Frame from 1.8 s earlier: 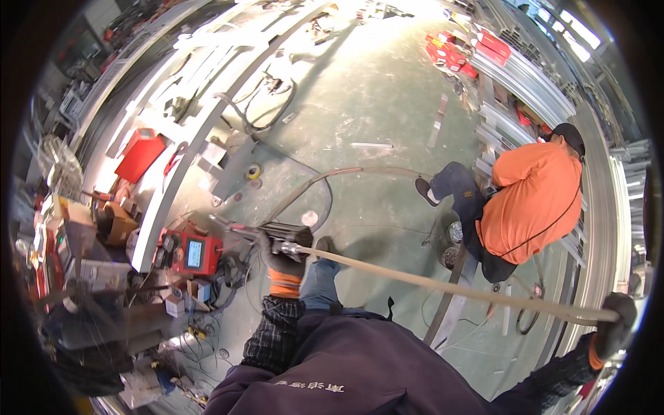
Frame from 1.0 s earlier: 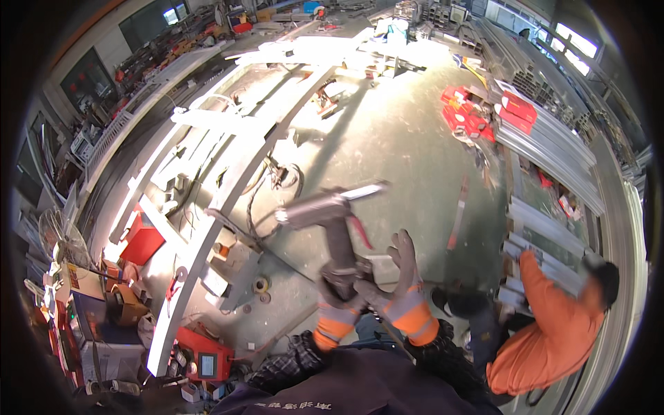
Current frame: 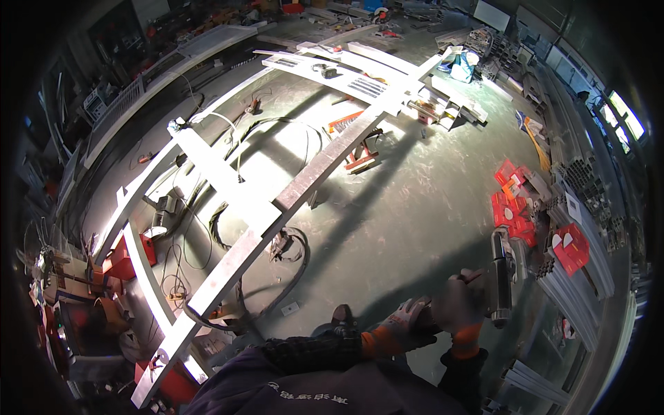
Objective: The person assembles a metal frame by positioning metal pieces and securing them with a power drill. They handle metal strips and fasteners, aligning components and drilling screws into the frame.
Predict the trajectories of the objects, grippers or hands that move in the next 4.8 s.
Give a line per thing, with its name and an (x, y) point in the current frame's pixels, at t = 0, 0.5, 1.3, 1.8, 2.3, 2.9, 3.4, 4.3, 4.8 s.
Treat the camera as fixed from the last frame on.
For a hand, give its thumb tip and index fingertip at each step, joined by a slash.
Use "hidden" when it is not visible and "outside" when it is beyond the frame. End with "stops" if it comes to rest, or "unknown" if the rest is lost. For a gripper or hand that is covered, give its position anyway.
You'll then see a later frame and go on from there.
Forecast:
pneumatic rivet gun: (490, 280) (449, 182) (402, 152) (404, 156) (410, 138) (376, 91) (344, 55) (236, 75) (235, 97)
white air hose with coupler: (230, 130) (230, 130) (230, 130) (230, 130) (230, 130) (232, 127) (235, 131) (211, 129) (211, 129)
left hand: (430, 341)/(428, 300) (304, 233)/(300, 238) (321, 272)/(326, 277) (341, 279)/(339, 281) (343, 247)/(343, 253) (243, 176)/(241, 182) (238, 164)/(237, 171) (202, 151)/(205, 156) (178, 187)/(182, 192)
right hand: (451, 289)/(467, 275) (438, 189)/(442, 176) (401, 165)/(403, 163) (402, 166)/(400, 163) (410, 149)/(409, 149) (398, 143)/(400, 145) (341, 61)/(342, 64) (233, 78)/(235, 78) (232, 100)/(234, 94)

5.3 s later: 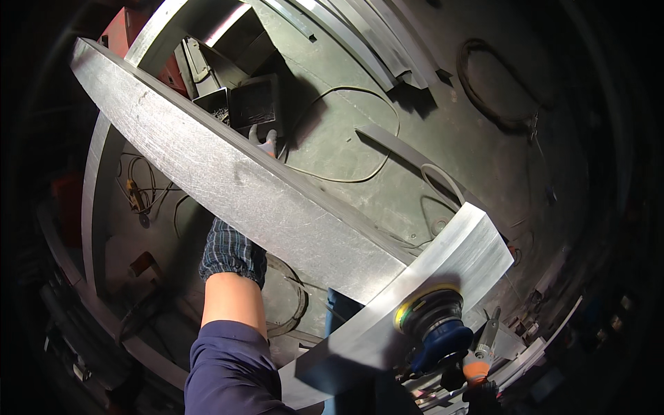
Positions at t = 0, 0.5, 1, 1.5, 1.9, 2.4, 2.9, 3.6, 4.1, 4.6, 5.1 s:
pneumatic rivet gun: (483, 342) (482, 342) (480, 341) (478, 341) (460, 326) (446, 389) outside (403, 411) outside outside outside
metal box of rivets: (255, 104) (270, 118) (288, 149) (225, 239) (179, 331) outside (546, 384) (525, 372) (520, 392) outside outside
left hand: (274, 129)/(251, 125) (297, 141)/(274, 138) (297, 181)/(285, 185) (233, 260)/(229, 259) (173, 321)/(175, 324) outside/(339, 402) (544, 373)/(538, 369) (523, 371)/(519, 371) (526, 387)/(526, 384) (486, 407)/(486, 406) (472, 410)/(474, 405)

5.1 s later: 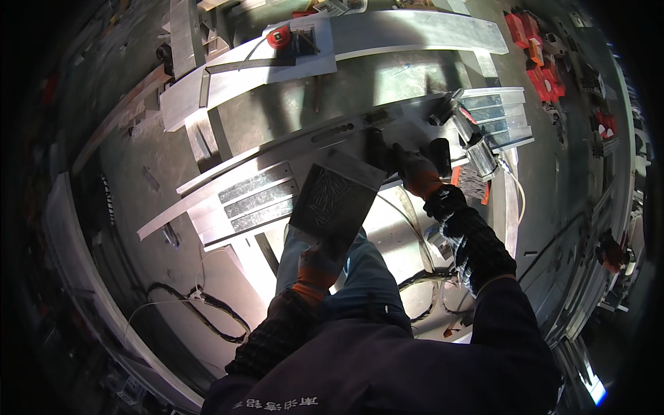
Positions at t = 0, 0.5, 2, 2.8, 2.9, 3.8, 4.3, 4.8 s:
metal box of rivets: (334, 201) (343, 193) (345, 179) (372, 170) (377, 172) (345, 178) stops
black cordless drill: (407, 156) (423, 163) hidden hidden hidden hidden hidden hidden
long slotted metal strip: (244, 171) (244, 171) (244, 171) (219, 158) (224, 160) (207, 167) (217, 214) (200, 208)
left hand: (342, 246)/(334, 242) (352, 234)/(346, 228) (330, 228)/(338, 204) (226, 180)/(215, 164) (223, 180)/(212, 165) (169, 256)/(163, 247) (182, 260)/(177, 251) (178, 269)/(172, 261)
right hand: (404, 169)/(395, 144) (419, 174)/(418, 149) (381, 228)/(385, 221) (397, 198)/(392, 200) (403, 197)/(397, 197) (290, 213)/(308, 182) (257, 230)/(257, 218) (279, 208)/(277, 198)

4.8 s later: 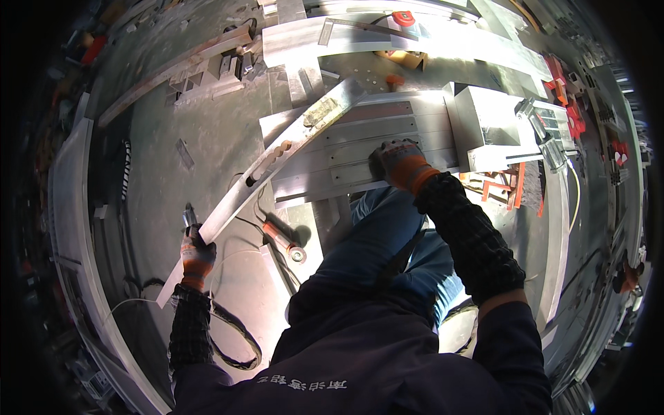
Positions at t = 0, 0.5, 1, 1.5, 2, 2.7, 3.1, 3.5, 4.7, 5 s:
long slotted metal strip: (249, 185) (245, 184) (260, 201) (269, 216) (280, 221) (257, 237) (200, 236) (167, 248) (215, 216) (243, 205)
short flat metal plate with holes: (371, 170) (373, 167) (378, 189) (381, 198) (387, 203) (356, 216) (247, 210) (218, 209) (266, 205) hidden
left hand: (209, 241)/(204, 227) (206, 241)/(202, 227) (209, 234)/(208, 220) (213, 231)/(214, 220) (210, 235)/(211, 225) (213, 245)/(213, 239) (157, 266)/(154, 258) (134, 270)/(133, 264) (185, 224)/(185, 220) (211, 212)/(212, 208)
right hand: (389, 171)/(384, 161) (387, 172)/(381, 164) (397, 204)/(381, 170) (397, 212)/(380, 182) (385, 208)/(373, 189) (343, 231)/(333, 206) (476, 104)/(483, 97) (482, 123)/(487, 126) (447, 200)/(442, 188) (419, 228)/(421, 210)

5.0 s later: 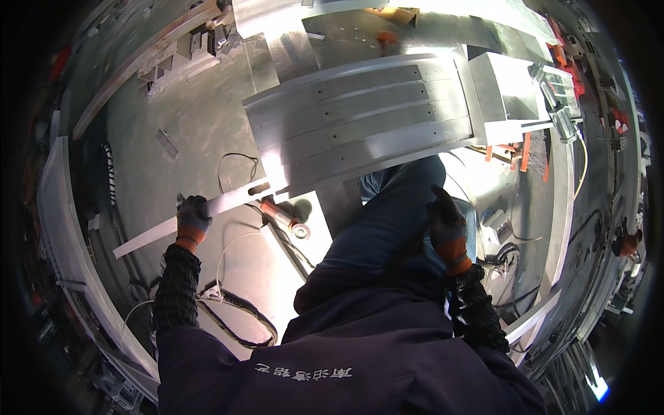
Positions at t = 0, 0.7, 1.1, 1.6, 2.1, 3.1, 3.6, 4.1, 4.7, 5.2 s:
small silver rivet: hidden hidden hidden (445, 151) (440, 137) (438, 136) (436, 136) (436, 135) (436, 135) hidden
left hand: (201, 213)/(201, 208) (230, 207)/(227, 196) (237, 202)/(235, 191) (228, 209)/(226, 199) (232, 208)/(230, 197) (231, 207)/(229, 197) (229, 208)/(227, 197) (234, 208)/(234, 195) stops
right hand: (430, 207)/(431, 187) (427, 202)/(427, 186) (435, 194)/(436, 184) (451, 158)/(451, 148) (445, 141)/(444, 134) (441, 140)/(441, 132) (440, 140)/(440, 132) (439, 138)/(439, 132) (440, 138)/(440, 131) (429, 144)/(434, 135)

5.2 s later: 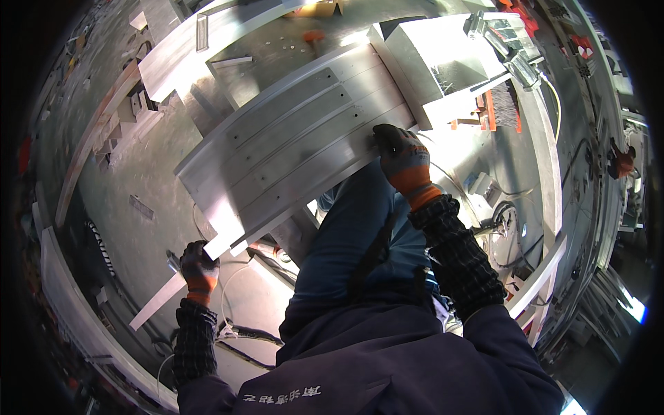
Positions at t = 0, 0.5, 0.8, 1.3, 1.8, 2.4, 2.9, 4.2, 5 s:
long slotted metal strip: (218, 246) (220, 245) (216, 253) (212, 253) (212, 255) (211, 250) stops
left hand: (210, 257)/(205, 246) (214, 251)/(209, 245) (222, 251)/(213, 236) (231, 231)/(231, 227) (234, 235)/(219, 243) (230, 230)/(219, 240) (236, 231)/(223, 240) (230, 232)/(238, 215) (236, 229)/(226, 235)
right hand: (374, 144)/(378, 132) (373, 147)/(377, 127) (377, 142)/(378, 129) (375, 137)/(377, 128) (376, 137)/(374, 117) (439, 66)/(440, 68) (400, 90)/(391, 85) (296, 203)/(294, 189) (289, 202)/(285, 187)

